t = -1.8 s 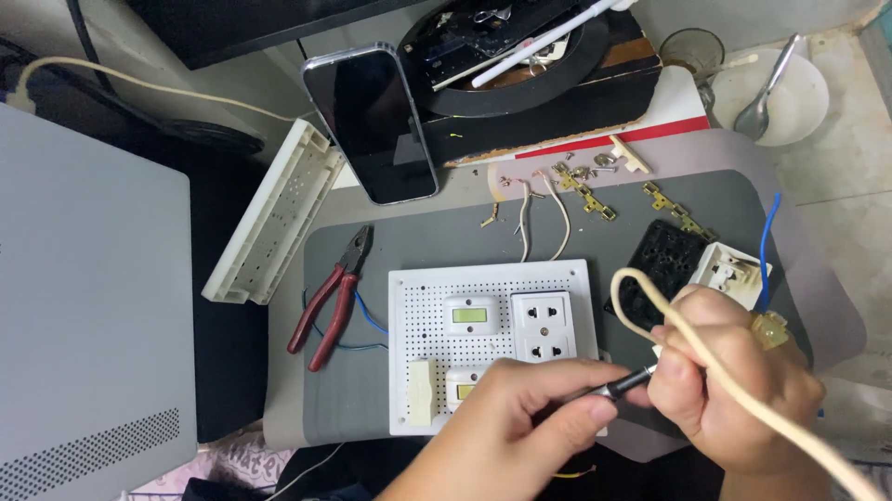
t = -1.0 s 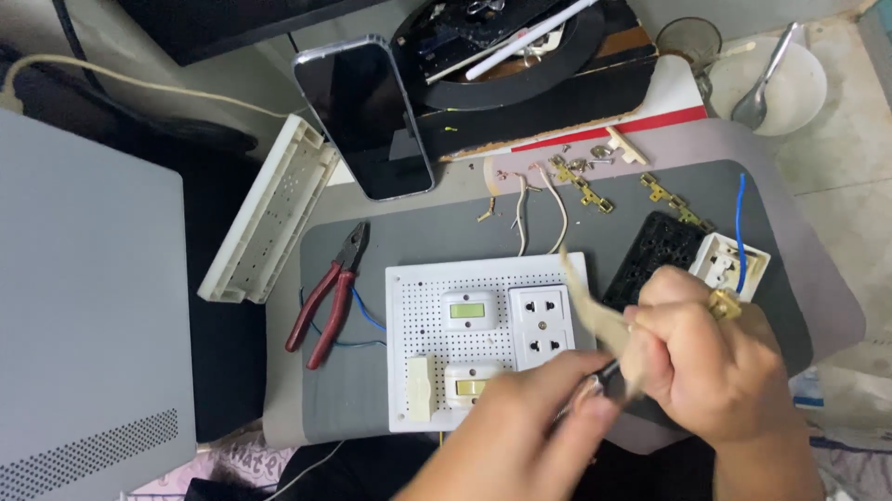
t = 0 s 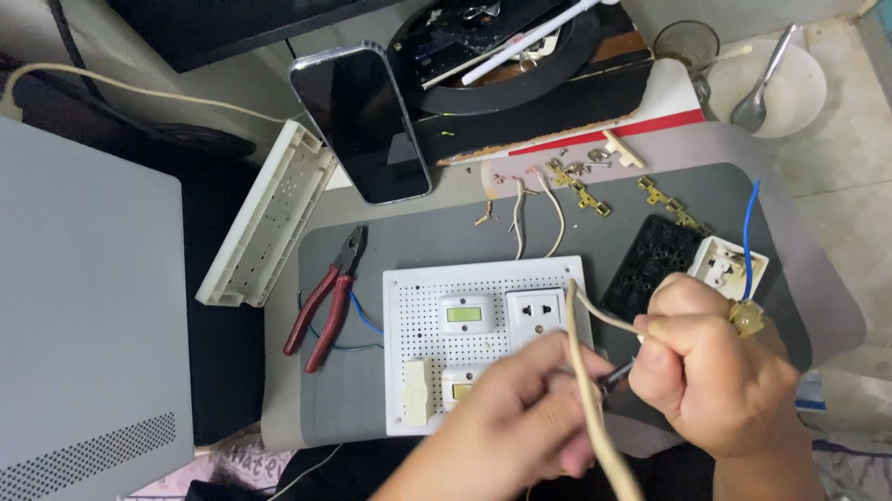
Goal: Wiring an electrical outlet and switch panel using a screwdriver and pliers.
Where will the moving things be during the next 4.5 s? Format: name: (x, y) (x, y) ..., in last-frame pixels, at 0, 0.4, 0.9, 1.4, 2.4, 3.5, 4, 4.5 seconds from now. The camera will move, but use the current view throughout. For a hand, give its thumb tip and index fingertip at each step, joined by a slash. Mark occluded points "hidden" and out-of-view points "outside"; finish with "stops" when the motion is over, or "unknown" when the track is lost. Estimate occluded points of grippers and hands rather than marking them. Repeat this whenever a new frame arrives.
black and grey screwdriver: (608, 380) (596, 381) (625, 350) (631, 348) hidden hidden hidden (550, 383)
small white switch module with cream and blue wires: (647, 342) (646, 336) (649, 322) (652, 321) (630, 315) (624, 311) (621, 310) (615, 353)
left hand: (593, 391)/(611, 382) (611, 391)/(615, 380) (599, 376)/(608, 341) (603, 372)/(613, 343) (587, 364)/(590, 335) (588, 376)/(597, 341) (569, 385)/(587, 325) (576, 398)/(571, 382)
right hand: (652, 351)/(652, 321) (652, 336)/(658, 303) (660, 318)/(654, 297) (668, 314)/(660, 296) (632, 315)/(633, 301) (638, 306)/(637, 294) (633, 304)/(636, 298) (630, 347)/(624, 341)

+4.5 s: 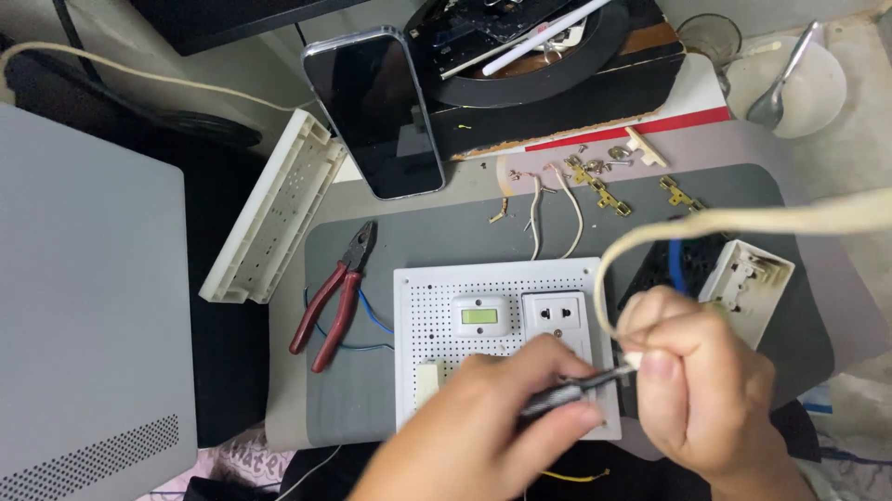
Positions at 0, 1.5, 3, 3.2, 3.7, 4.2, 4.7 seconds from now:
black and grey screwdriver: (569, 392) (500, 379) (624, 390) (626, 392) (646, 384) (618, 383) (626, 391)
small white switch module with cream and blue wires: (636, 362) (600, 404) (681, 366) (678, 369) (687, 365) (690, 352) (678, 359)
left hand: (598, 409)/(590, 391) (552, 392)/(541, 377) (604, 407)/(613, 379) (604, 413)/(608, 383) (606, 428)/(640, 375) (622, 394)/(655, 374) (624, 408)/(665, 408)
right hand: (653, 357)/(644, 349) (589, 413)/(601, 376) (703, 315)/(689, 329) (712, 335)/(695, 334) (719, 357)/(726, 340) (722, 342)/(728, 328) (705, 354)/(712, 342)

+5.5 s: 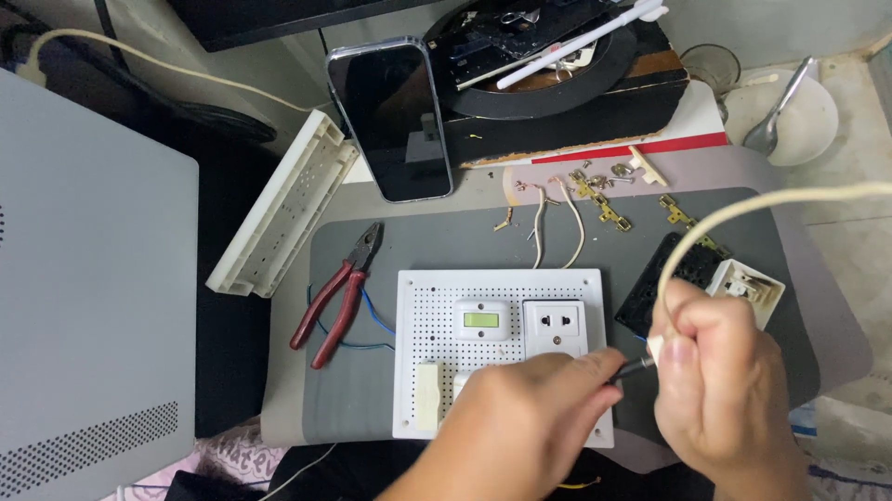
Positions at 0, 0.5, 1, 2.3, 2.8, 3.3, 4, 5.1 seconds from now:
black and grey screwdriver: (627, 369) (616, 369) (621, 391) (610, 370) (592, 374) (605, 371) (624, 372) (583, 377)
small white switch module with cream and blue wires: (658, 351) (648, 348) (653, 373) (647, 355) (653, 347) (633, 349) (649, 352) (627, 349)
left hand: (612, 398)/(624, 361) (612, 384)/(640, 377) (608, 399)/(643, 408) (602, 371)/(609, 367) (570, 335)/(585, 307) (597, 379)/(606, 381) (616, 395)/(620, 376) (602, 385)/(594, 387)
right hand: (678, 337)/(689, 340) (668, 335)/(672, 331) (675, 364)/(674, 355) (671, 343)/(674, 344) (676, 334)/(674, 339) (648, 339)/(648, 339) (667, 343)/(674, 347) (642, 335)/(643, 343)

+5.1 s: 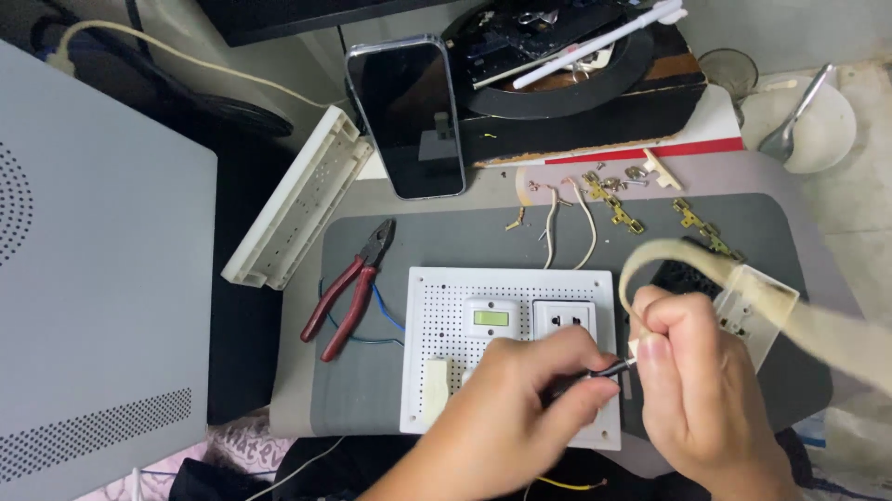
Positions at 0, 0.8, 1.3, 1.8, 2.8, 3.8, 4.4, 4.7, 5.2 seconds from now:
black and grey screwdriver: (592, 376) (632, 355) (628, 379) (616, 362) (624, 402) (638, 377) (652, 357) (642, 393) (636, 356)
small white switch module with cream and blue wires: (637, 349) (659, 353) (658, 363) (666, 354) (709, 376) (693, 341) (676, 333) (680, 374) (658, 337)
left hand: (612, 384)/(603, 386) (618, 413)/(607, 397) (622, 391)/(623, 396) (602, 403)/(613, 368) (626, 415)/(638, 385) (626, 399)/(676, 371) (638, 384)/(632, 336) (620, 399)/(668, 398) (619, 385)/(637, 337)
right hand: (653, 336)/(653, 344) (673, 333)/(681, 341) (676, 352)/(680, 346) (683, 329)/(685, 331) (737, 334)/(719, 345) (712, 323)/(709, 335) (691, 314)/(694, 330) (701, 367)/(697, 364) (676, 318)/(679, 334)

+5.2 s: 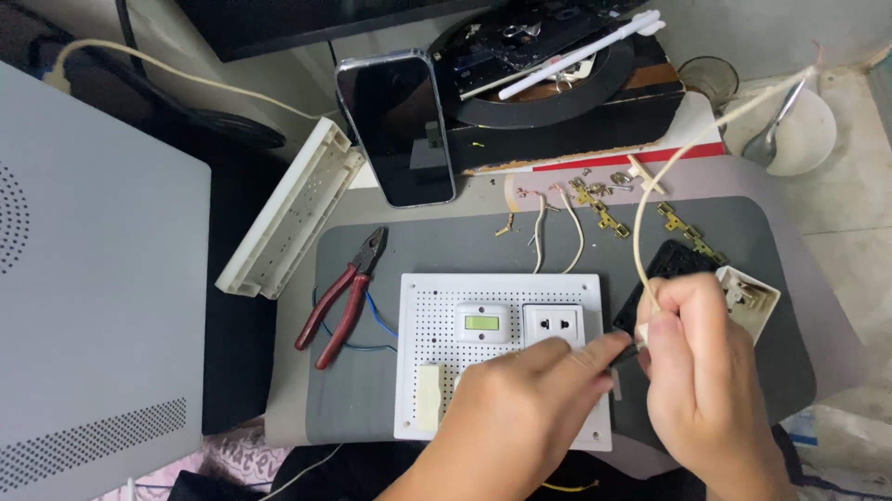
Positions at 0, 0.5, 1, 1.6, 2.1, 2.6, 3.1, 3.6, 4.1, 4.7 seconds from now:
black and grey screwdriver: (622, 354) (638, 354) (589, 382) (599, 365) (548, 336) (525, 340) (512, 369) (498, 367) (581, 355) (581, 363)
small white switch module with cream and blue wires: (644, 335) (656, 338) (647, 359) (644, 343) (657, 421) (610, 415) (601, 410) (595, 405) (717, 325) (749, 377)
left hand: (606, 383)/(622, 335) (590, 395)/(617, 339) (602, 394)/(630, 392) (596, 385)/(613, 359) (578, 360)/(594, 334) (565, 361)/(581, 357) (555, 392)/(572, 377) (560, 367)/(571, 363) (643, 414)/(620, 372) (641, 399)/(600, 394)
right hand: (661, 317)/(664, 333) (672, 321)/(674, 321) (665, 349)/(671, 351) (659, 324)/(663, 340) (635, 358)/(638, 382) (601, 404)/(569, 399) (592, 416)/(600, 385) (584, 411)/(597, 382) (761, 309)/(719, 277) (772, 394)/(756, 349)

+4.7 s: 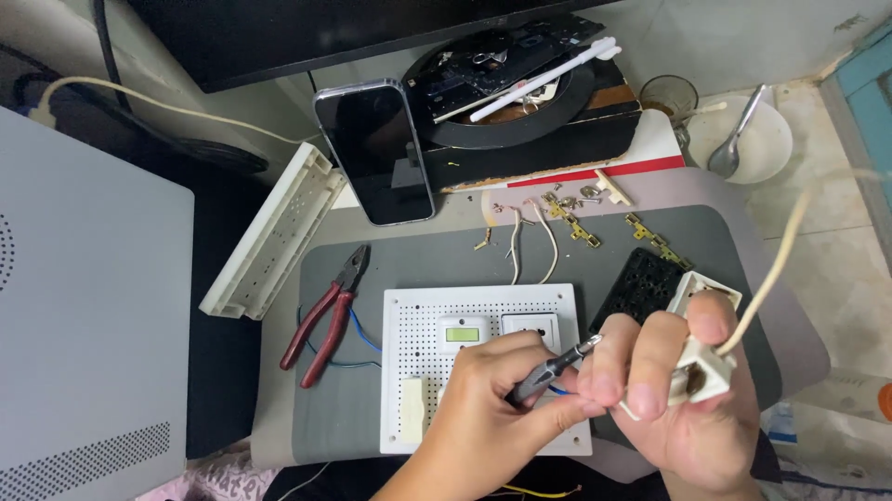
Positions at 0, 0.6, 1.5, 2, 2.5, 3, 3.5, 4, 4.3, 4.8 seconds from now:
black and grey screwdriver: (549, 370) (495, 335) (530, 421) (557, 390) (551, 376) (565, 363) (555, 371) (550, 368) (548, 366) (374, 306)
small white switch module with cream and blue wires: (693, 376) (679, 438) (642, 446) (628, 373) (620, 359) (633, 329) (651, 321) (639, 314) (641, 313) (637, 328)
left hand: (605, 402)/(568, 400) (511, 357)/(505, 326) (536, 435)/(540, 411) (559, 389)/(560, 367) (552, 392)/(559, 392) (568, 387)/(562, 347) (599, 391)/(572, 388) (592, 390)/(558, 405) (588, 385)/(542, 410) (392, 303)/(384, 306)
right hand: (713, 390)/(699, 349) (695, 445)/(700, 425) (660, 473)/(665, 442) (633, 389)/(636, 361) (628, 374)/(622, 338) (661, 336)/(642, 304) (684, 316)/(668, 276) (655, 305)/(638, 261) (661, 306)/(647, 267) (673, 313)/(646, 284)

